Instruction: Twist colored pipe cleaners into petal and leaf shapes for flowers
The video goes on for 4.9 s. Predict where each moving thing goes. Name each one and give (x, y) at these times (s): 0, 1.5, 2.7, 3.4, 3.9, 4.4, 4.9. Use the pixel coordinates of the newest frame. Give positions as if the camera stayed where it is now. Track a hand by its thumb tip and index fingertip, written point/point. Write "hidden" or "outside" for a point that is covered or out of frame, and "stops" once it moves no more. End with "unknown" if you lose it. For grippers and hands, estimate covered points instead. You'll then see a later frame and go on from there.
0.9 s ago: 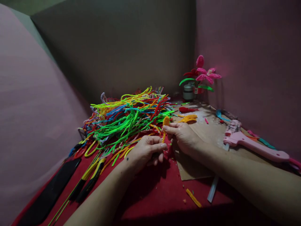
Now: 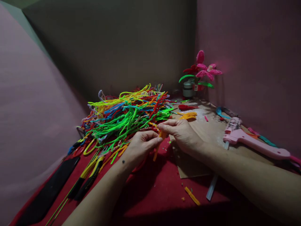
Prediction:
orange pipe cleaner petal: (161, 134) (160, 132) (192, 119) (193, 123) stops
left hand: (164, 138)/(160, 145) (163, 138)/(158, 145) (181, 118)/(180, 121) (148, 129)/(149, 132) (136, 131)/(139, 132) (135, 138)/(137, 140) (132, 129)/(134, 130)
right hand: (159, 125)/(157, 128) (160, 122)/(156, 128) (156, 169)/(161, 172) (158, 168)/(164, 170) (158, 169)/(167, 169) (158, 170)/(166, 172) (156, 169)/(164, 172)

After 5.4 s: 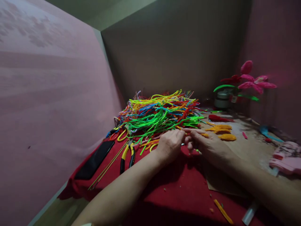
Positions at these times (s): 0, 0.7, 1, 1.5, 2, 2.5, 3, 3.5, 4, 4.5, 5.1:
long orange pipe cleaner: (190, 131) (174, 143) (178, 141) (171, 128) (176, 124) (177, 131) (178, 134) (181, 133) (197, 153) (197, 155) (183, 128)
left hand: (184, 139)/(183, 140) (138, 153)/(144, 148) (172, 148)/(181, 139) (177, 129)/(183, 131) (145, 119)/(151, 114) (147, 120)/(150, 116) (147, 119)/(151, 117) (150, 119)/(153, 119) (189, 117)/(189, 119) (201, 125)/(201, 130) (171, 110)/(175, 113)
right hand: (191, 132)/(183, 130) (204, 122)/(202, 120) (202, 123)/(199, 121) (206, 119)/(205, 118) (215, 112)/(217, 117) (210, 115)/(214, 121) (209, 116)/(208, 118) (214, 113)/(214, 115) (203, 120)/(195, 115) (198, 129)/(191, 121) (189, 139)/(189, 142)

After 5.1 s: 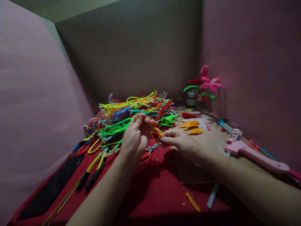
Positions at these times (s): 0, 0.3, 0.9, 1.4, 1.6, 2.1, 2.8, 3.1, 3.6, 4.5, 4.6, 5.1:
long orange pipe cleaner: (154, 131) (154, 133) (154, 141) (156, 136) (155, 138) (155, 123) (154, 125) (154, 124) (158, 128) (155, 123) (154, 123) (151, 123)
left hand: (141, 114)/(144, 116) (140, 113)/(142, 116) (141, 115)/(145, 115) (143, 115)/(147, 115) (143, 114)/(146, 114) (165, 130)/(170, 130) (161, 128)/(164, 129) (159, 127)/(161, 126) (156, 125)/(158, 126) (162, 128)/(163, 127) (162, 129)/(163, 128) (160, 127)/(157, 132)
right hand: (160, 141)/(161, 144) (159, 140)/(159, 142) (160, 150)/(163, 149) (160, 138)/(158, 143) (159, 143)/(159, 150) (163, 134)/(164, 139) (163, 133)/(158, 136) (162, 135)/(158, 138) (165, 129)/(165, 132) (162, 136)/(160, 140) (162, 135)/(160, 140) (162, 134)/(163, 139)

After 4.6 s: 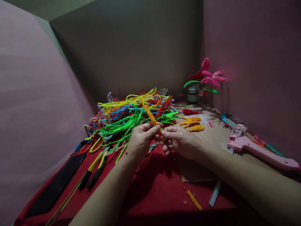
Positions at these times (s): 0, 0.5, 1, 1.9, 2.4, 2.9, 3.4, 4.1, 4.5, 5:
long orange pipe cleaner: (153, 121) (150, 121) (150, 120) (149, 121) (150, 120) (152, 121) (155, 122) (157, 129) stops
left hand: (161, 126)/(163, 126) (159, 125)/(157, 130) (159, 125)/(157, 129) (158, 123)/(157, 126) (164, 130)/(162, 134) (162, 129)/(159, 136) (163, 129)/(159, 133) (160, 127)/(157, 128) (162, 128)/(159, 129) (161, 128)/(160, 133)
right hand: (161, 133)/(160, 138) (161, 132)/(163, 137) (161, 134)/(165, 137) (161, 135)/(159, 141) (161, 132)/(163, 138) (160, 135)/(162, 141) (160, 136)/(164, 140) (160, 139)/(164, 142) (161, 139)/(164, 145) (162, 136)/(163, 139)

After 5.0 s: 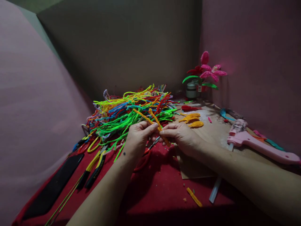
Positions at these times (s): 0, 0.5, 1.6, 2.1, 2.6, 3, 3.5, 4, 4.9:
long orange pipe cleaner: (157, 125) (157, 124) (155, 135) (152, 137) (155, 140) (159, 130) (162, 128) (156, 128) (158, 136)
left hand: (159, 125)/(158, 130) (160, 130)/(164, 128) (158, 137)/(154, 141) (159, 138)/(159, 138) (159, 139)/(156, 142) (159, 132)/(157, 134) (159, 133)/(158, 136) (159, 133)/(154, 138) (161, 132)/(157, 136)
right hand: (160, 134)/(161, 137) (161, 135)/(164, 138) (164, 137)/(161, 141) (159, 138)/(159, 140) (164, 139)/(162, 142) (160, 134)/(162, 138) (163, 135)/(161, 139) (159, 134)/(155, 131) (163, 137)/(164, 142)

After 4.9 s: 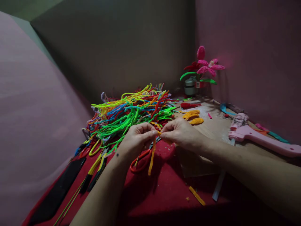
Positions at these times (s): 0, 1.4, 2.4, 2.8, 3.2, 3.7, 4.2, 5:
long orange pipe cleaner: (157, 136) (157, 132) (157, 130) (158, 132) (159, 135) (159, 135) (164, 122) (160, 130)
left hand: (160, 132)/(156, 135) (154, 125)/(154, 130) (158, 126)/(158, 133) (160, 128)/(157, 134) (158, 127)/(157, 133) (160, 127)/(158, 133) (161, 134)/(167, 130) (164, 141)/(167, 144)
right hand: (162, 136)/(164, 142) (158, 138)/(161, 146) (158, 134)/(159, 142) (158, 137)/(159, 145) (158, 141)/(161, 148) (160, 138)/(161, 142) (164, 123)/(165, 125) (162, 135)/(165, 135)

